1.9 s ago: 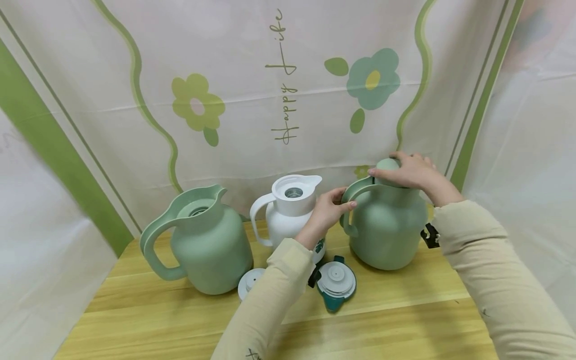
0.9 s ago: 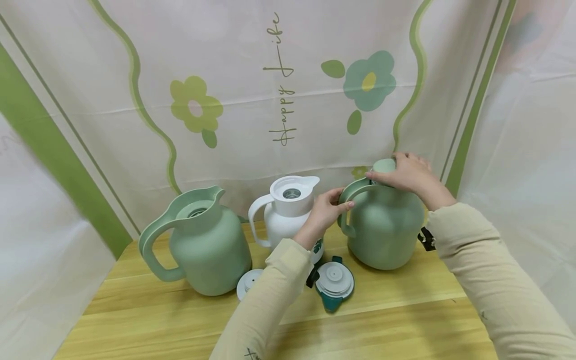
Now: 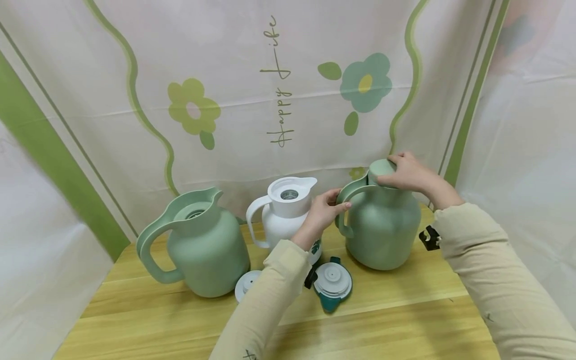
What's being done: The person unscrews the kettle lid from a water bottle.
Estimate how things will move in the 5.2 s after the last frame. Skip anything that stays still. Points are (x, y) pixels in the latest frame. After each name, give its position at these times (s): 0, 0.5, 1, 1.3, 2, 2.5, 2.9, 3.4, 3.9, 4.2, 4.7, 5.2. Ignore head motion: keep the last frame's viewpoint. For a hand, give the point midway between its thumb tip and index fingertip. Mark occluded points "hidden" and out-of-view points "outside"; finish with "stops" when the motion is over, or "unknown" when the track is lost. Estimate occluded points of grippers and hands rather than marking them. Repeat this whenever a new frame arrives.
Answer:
green and white kettle lid: (383, 172) (382, 172) (382, 171) (382, 170) (385, 168) (390, 162) (395, 163) (398, 169) (403, 184) (405, 195) (403, 222) (397, 240)
right hand: (386, 166) (383, 167) (383, 167) (381, 165) (389, 166) (394, 151) (402, 149) (406, 157) (415, 174) (417, 185) (416, 210) (407, 236)

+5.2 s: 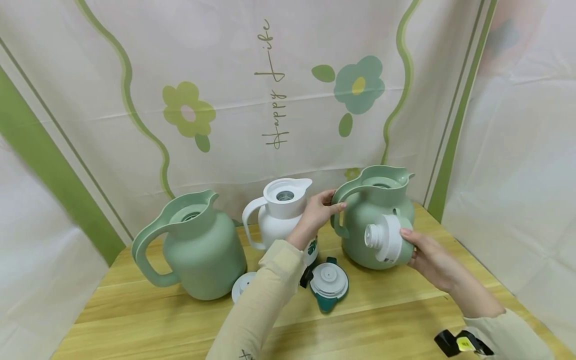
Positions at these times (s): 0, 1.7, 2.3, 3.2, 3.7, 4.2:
green and white kettle lid: (392, 239) (413, 259) (418, 256) (422, 262) (420, 267) (417, 272)
right hand: (401, 235) (427, 247) (431, 243) (438, 253) (434, 265) (435, 271)

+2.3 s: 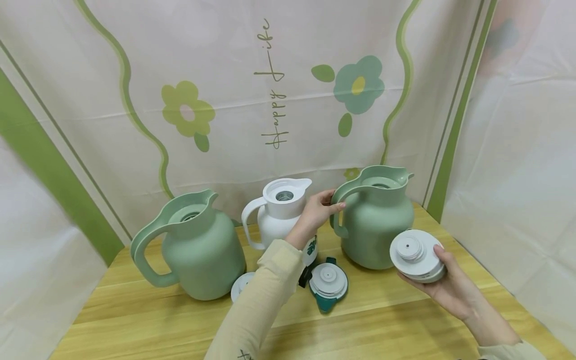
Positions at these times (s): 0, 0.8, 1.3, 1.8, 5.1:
green and white kettle lid: (418, 256) (421, 262) (419, 267) (417, 272) (425, 277)
right hand: (431, 243) (437, 253) (433, 265) (434, 271) unknown

